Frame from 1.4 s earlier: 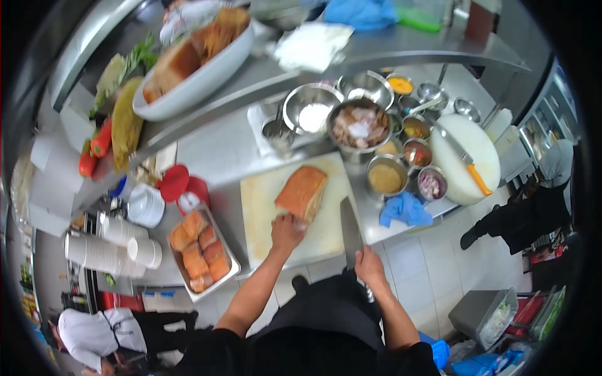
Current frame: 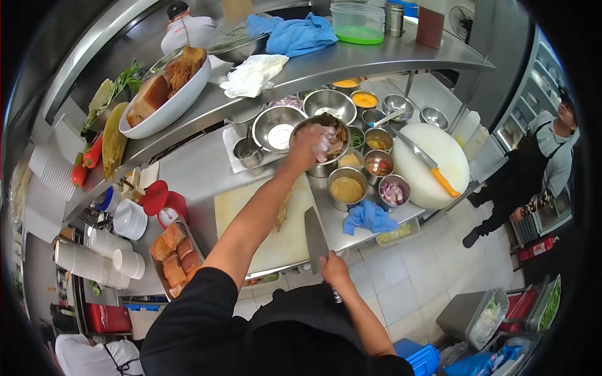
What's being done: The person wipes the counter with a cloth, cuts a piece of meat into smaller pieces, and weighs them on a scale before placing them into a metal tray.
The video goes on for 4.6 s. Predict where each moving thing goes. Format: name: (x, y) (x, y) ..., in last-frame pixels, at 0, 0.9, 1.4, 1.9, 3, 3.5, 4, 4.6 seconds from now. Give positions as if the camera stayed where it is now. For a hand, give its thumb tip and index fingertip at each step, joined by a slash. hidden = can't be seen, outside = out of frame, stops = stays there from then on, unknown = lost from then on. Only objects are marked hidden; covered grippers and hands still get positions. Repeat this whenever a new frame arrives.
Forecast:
large chef's knife: (316, 243) (286, 234) (232, 331) stops
left hand: (320, 148)/(321, 129) (254, 343)/(245, 341) (247, 375)/(242, 372) outside outside outside outside outside
right hand: (322, 256)/(329, 254) (282, 255)/(290, 232) (211, 357)/(196, 339) unknown

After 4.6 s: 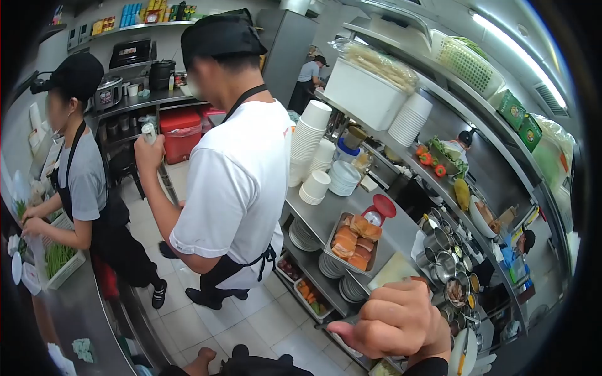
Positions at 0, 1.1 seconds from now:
left hand: (216, 352)/(212, 356) (220, 343)/(218, 345)
right hand: (342, 324)/(371, 326) (481, 121)/(490, 58)

